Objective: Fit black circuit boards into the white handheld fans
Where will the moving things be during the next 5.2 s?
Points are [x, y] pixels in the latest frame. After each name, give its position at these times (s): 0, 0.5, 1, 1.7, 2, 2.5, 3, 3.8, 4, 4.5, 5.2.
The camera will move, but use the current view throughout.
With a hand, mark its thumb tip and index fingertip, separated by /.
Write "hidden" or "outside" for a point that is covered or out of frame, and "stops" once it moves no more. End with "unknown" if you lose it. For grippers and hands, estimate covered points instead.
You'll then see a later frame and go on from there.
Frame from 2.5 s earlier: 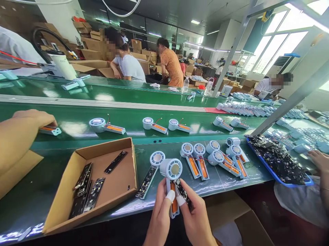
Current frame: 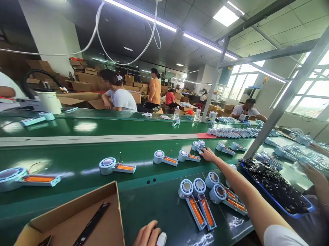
white handheld fan: [204, 147] [225, 154] stops
white handheld fan with circuit board: [198, 149] [221, 157] stops
white handheld fan: [116, 167] [116, 167] [116, 167] [129, 170] [149, 212] [174, 219] [172, 221] [170, 218] [167, 215] [168, 220] [163, 239]
white handheld fan: [164, 159] [164, 159] [136, 155] [138, 166] [162, 202] [172, 198] stops
white handheld fan: [188, 157] [186, 155] [148, 151] [152, 160] [175, 193] [187, 197] stops
black circuit board: [93, 224] [93, 224] [93, 224] [93, 224] [93, 224] [93, 224] [97, 216] [152, 239] [162, 231] [159, 225] outside
right hand: [200, 153]/[201, 150] [186, 165]/[185, 162] [145, 161]/[147, 156] [134, 182]/[146, 170] [160, 221]/[167, 203] [185, 237]/[186, 206] [194, 223]/[188, 215] [177, 217]/[172, 220] [173, 215]/[170, 219] [177, 210]/[171, 213] outside

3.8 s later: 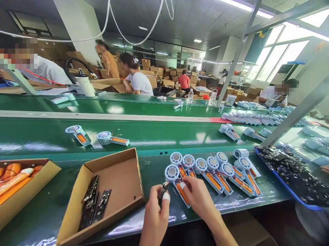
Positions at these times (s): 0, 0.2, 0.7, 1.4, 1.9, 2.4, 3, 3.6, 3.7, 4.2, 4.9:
white handheld fan: [177, 182] [175, 180] [176, 183] [171, 195] [169, 195] [169, 195] [170, 192] [169, 189] [168, 189] [166, 192] [170, 189]
black circuit board: [163, 193] [171, 190] [169, 185] [154, 205] [155, 209] [151, 208] [156, 207] [157, 204] [156, 202] [155, 206] [161, 203]
left hand: [167, 192]/[167, 189] [171, 189]/[175, 181] [170, 184]/[175, 184] [163, 207]/[166, 206] [164, 203]/[164, 201] [162, 204]/[158, 218] [161, 203]/[165, 203] [161, 201]/[163, 203] [161, 200]/[161, 200] [163, 200]/[162, 196] [163, 200]/[166, 208]
right hand: [183, 183]/[180, 184] [180, 181]/[178, 183] [184, 178]/[179, 179] [169, 208]/[162, 207] [172, 206]/[165, 208] [169, 208]/[162, 211] [171, 202]/[163, 205] [170, 204]/[163, 200] [169, 202]/[163, 204] [168, 202]/[165, 209] [173, 198]/[171, 205]

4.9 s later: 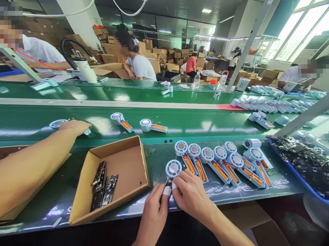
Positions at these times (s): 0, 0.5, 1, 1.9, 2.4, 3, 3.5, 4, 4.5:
white handheld fan: [175, 176] [175, 175] [176, 175] [171, 183] [172, 181] [171, 183] [171, 181] [171, 182] [172, 186]
black circuit board: [167, 189] [168, 187] [168, 187] [157, 195] [159, 193] [159, 195] stops
left hand: [168, 187]/[172, 195] [165, 192]/[173, 189] [165, 188]/[170, 198] [158, 196]/[160, 190] [167, 192]/[167, 191] [164, 193]/[164, 187] [163, 195]/[164, 188] [164, 195]/[166, 187] [163, 195]/[168, 191]
right hand: [178, 185]/[176, 192] [177, 184]/[175, 190] [175, 184]/[171, 189] [171, 187]/[163, 190] [171, 190]/[164, 193] [174, 187]/[168, 189] [176, 187]/[169, 189] [175, 187]/[168, 189] [173, 187]/[165, 189]

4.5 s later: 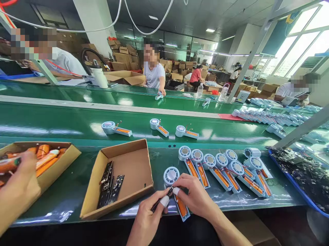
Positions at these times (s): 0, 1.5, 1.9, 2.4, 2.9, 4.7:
black circuit board: [162, 199] [160, 199] [161, 200] [165, 194] [164, 196] [191, 193]
left hand: [167, 197]/[171, 194] [159, 201]/[163, 191] [161, 202]/[167, 192] [161, 204]/[169, 192] [162, 201]/[171, 191] [171, 190]/[170, 186]
right hand: [177, 190]/[169, 192] [175, 192]/[170, 191] [177, 192]/[170, 193] [176, 191]/[170, 193] [174, 189]/[166, 189] [187, 193]/[182, 182]

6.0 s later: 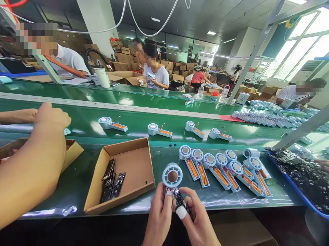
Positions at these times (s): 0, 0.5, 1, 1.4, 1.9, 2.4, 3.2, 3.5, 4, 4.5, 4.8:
white handheld fan: [170, 187] [170, 181] [171, 179] [174, 173] [173, 168] stops
white handheld fan: [189, 160] [189, 160] [189, 160] [189, 160] [189, 160] [186, 157] [193, 177] [192, 179] [192, 181] [191, 181] [191, 184]
black circuit board: [181, 202] [179, 196] [173, 190] [175, 180] [164, 178] stops
black circuit board: hidden hidden hidden hidden hidden [114, 183] [168, 207] [189, 217] [157, 213] [171, 194] [171, 194]
left hand: [170, 190]/[172, 187] [169, 190]/[164, 179] [168, 185]/[169, 179] [141, 169]/[144, 178] [107, 172]/[114, 176] [124, 167]/[121, 175] unknown
right hand: [180, 205]/[177, 192] [179, 201]/[176, 182] [178, 204]/[173, 180] [179, 188]/[178, 172] [184, 196]/[184, 174] [189, 162]/[186, 162] [193, 177]/[189, 179] [193, 176]/[190, 177] [192, 182]/[190, 182] [189, 186]/[185, 186] [186, 186]/[180, 184]

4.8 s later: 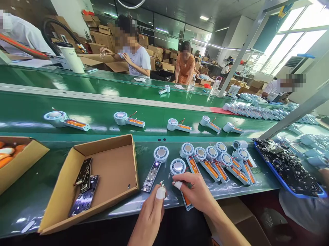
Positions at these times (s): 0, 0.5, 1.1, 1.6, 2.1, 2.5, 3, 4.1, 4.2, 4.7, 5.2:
black circuit board: [160, 191] [162, 186] [164, 183] [161, 184] [162, 197] [164, 192] [168, 189] [162, 195] [161, 194] stops
left hand: [163, 190]/[165, 191] [175, 179]/[173, 189] [176, 177]/[173, 186] [174, 181]/[171, 189] [161, 185]/[170, 188] [170, 187]/[171, 191] [167, 193]/[173, 191] [167, 194]/[168, 194] [167, 194]/[166, 189] [165, 196]/[169, 191] [167, 195]/[170, 194]
right hand: [176, 182]/[170, 180] [189, 180]/[180, 168] [180, 181]/[170, 176] [178, 188]/[169, 178] [180, 185]/[174, 186] [181, 184]/[175, 188] [178, 184]/[173, 189] [193, 182]/[186, 179] [190, 180]/[182, 179] [183, 181]/[172, 178] [191, 189]/[176, 198]

